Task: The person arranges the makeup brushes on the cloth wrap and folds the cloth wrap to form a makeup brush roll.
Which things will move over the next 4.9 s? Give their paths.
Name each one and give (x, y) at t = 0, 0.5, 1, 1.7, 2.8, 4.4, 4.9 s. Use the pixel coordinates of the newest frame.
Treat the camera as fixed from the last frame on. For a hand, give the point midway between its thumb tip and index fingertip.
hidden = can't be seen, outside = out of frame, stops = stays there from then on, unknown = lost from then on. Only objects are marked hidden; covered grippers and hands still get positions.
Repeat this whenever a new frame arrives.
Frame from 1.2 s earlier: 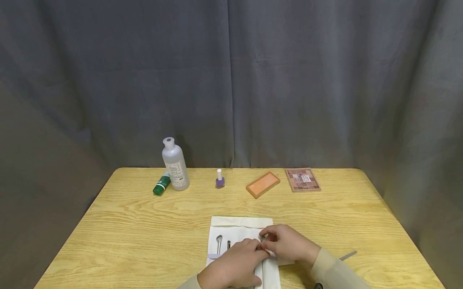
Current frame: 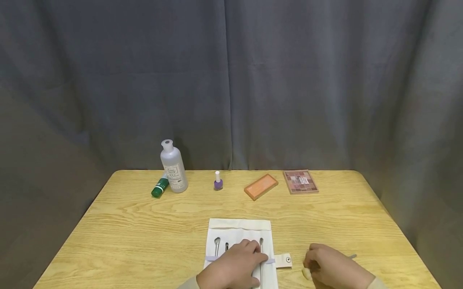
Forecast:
gray-handled makeup brush with cream bristles: (331, 265) (313, 264) (296, 223) (272, 233) (267, 255) (268, 270) (254, 227)
right hand: (304, 264) (302, 258) (288, 217) (274, 203) (260, 223) (278, 278) unknown

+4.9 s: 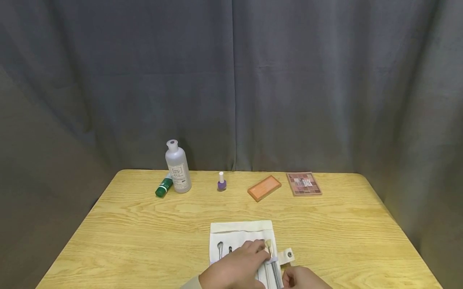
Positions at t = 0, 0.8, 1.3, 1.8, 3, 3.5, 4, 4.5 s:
white cloth brush wrap: (245, 260) (254, 260) (254, 258) (253, 258) (255, 246) stops
left hand: (268, 267) (257, 272) (244, 271) (242, 274) (232, 241) (233, 241) (238, 257) (236, 248)

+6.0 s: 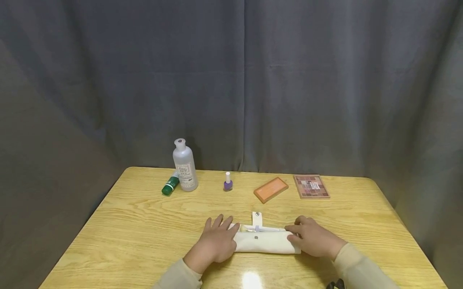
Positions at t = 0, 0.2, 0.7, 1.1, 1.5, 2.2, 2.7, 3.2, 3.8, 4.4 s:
white cloth brush wrap: (259, 240) (259, 243) (255, 248) (255, 249) (255, 249) (253, 248) stops
left hand: (239, 227) (247, 228) (257, 246) (261, 244) (261, 246) (254, 247) (250, 244) (249, 238) stops
right hand: (284, 229) (283, 232) (279, 238) (265, 220) (255, 219) (249, 228) (247, 234) (249, 238) stops

